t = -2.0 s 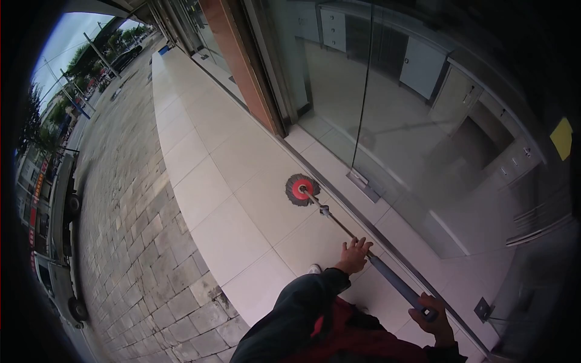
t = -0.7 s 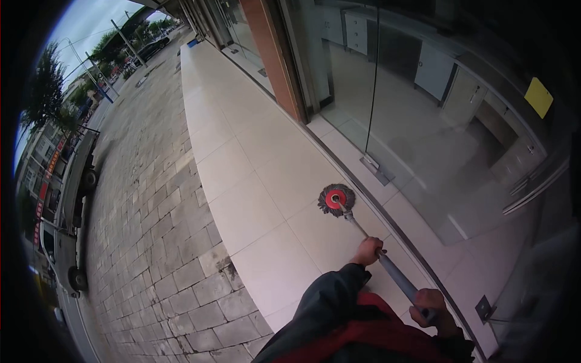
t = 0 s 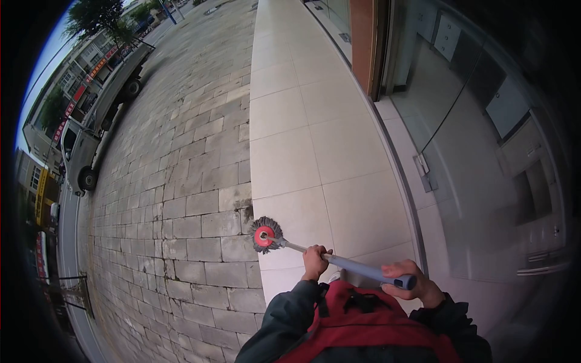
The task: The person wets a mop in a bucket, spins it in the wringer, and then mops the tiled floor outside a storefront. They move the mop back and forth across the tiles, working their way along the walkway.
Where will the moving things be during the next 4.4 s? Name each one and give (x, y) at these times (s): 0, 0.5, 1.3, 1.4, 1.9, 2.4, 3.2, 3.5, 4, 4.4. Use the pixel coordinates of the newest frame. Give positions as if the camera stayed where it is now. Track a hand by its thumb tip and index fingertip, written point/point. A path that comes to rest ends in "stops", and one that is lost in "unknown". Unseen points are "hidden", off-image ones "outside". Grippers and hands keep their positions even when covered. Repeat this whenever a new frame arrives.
spin mop with red head and blue-gray handle: (305, 250) (412, 239) (362, 260) (335, 266) (359, 275) (464, 283) (327, 339) (360, 350) (447, 356) (432, 336)
left hand: (332, 252)/(326, 255) (428, 246)/(424, 245) (388, 260)/(387, 255) (361, 264)/(360, 260) (379, 276)/(379, 274) (471, 294)/(471, 291) (352, 328)/(349, 327) (377, 340)/(375, 338) (449, 362)/(450, 360) (435, 339)/(435, 338)
right hand: (387, 287)/(388, 276) (483, 298)/(492, 287) (472, 280)/(475, 260) (441, 282)/(442, 264) (464, 292)/(468, 273) (531, 319)/(538, 309) outside/(414, 358) outside unknown

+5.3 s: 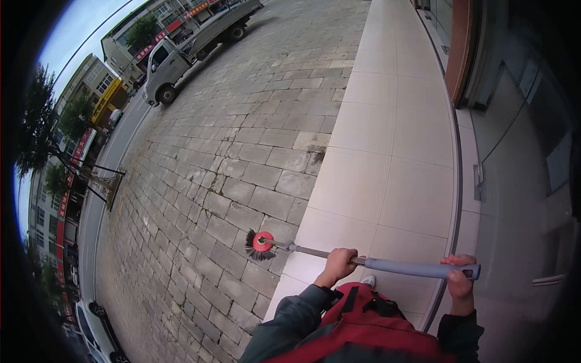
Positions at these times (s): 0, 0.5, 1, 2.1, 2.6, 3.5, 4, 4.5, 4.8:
spin mop with red head and blue-gray handle: (330, 256) (397, 298) (457, 353) (346, 360) outside outside outside outside outside
left hand: (361, 260)/(353, 261) (410, 305)/(410, 301) (452, 361)/(450, 357) (370, 355)/(363, 353) (347, 354)/(357, 349) outside (348, 362)/(350, 358) outside/(344, 362) outside
right hand: (453, 285)/(462, 269) outside unknown

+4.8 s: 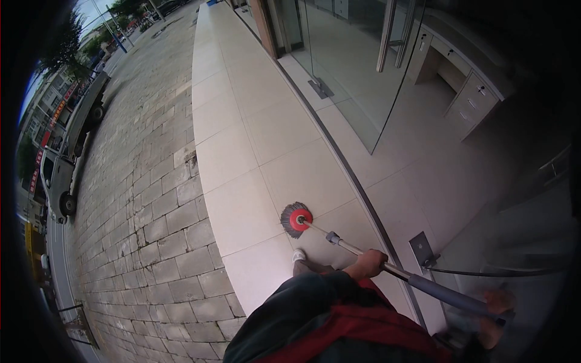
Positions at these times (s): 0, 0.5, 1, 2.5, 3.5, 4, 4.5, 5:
spin mop with red head and blue-gray handle: (369, 258) (412, 287) (268, 299) (397, 344) outside outside (362, 346) outside
left hand: (380, 267)/(382, 263) (419, 294)/(420, 288) (286, 290)/(287, 286) (388, 332)/(385, 329) outside outside (343, 327)/(350, 318) outside
right hand: (485, 327)/(493, 308) (508, 352)/(519, 332) (358, 339)/(360, 329) outside unknown

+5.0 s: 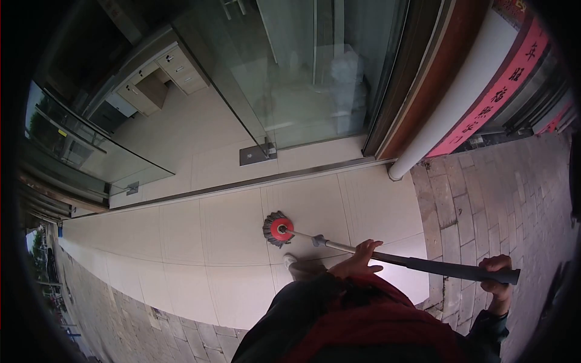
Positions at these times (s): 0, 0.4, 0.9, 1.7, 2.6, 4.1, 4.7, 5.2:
spin mop with red head and blue-gray handle: (366, 253) (464, 262) (418, 275) (266, 300) (476, 269) (185, 320) (303, 340) (369, 323)
left hand: (379, 268)/(380, 243) (460, 274)/(465, 262) (424, 282)/(422, 274) (281, 299)/(269, 287) (476, 270)/(473, 265) (197, 293)/(194, 297) (295, 315)/(299, 319) (358, 300)/(363, 301)
right hand: (482, 289)/(491, 269) (505, 336)/(517, 326) (514, 328)/(522, 313) (342, 326)/(337, 315) (512, 327)/(520, 318) (125, 276)/(118, 273) (206, 328)/(206, 338) (300, 353)/(300, 362)

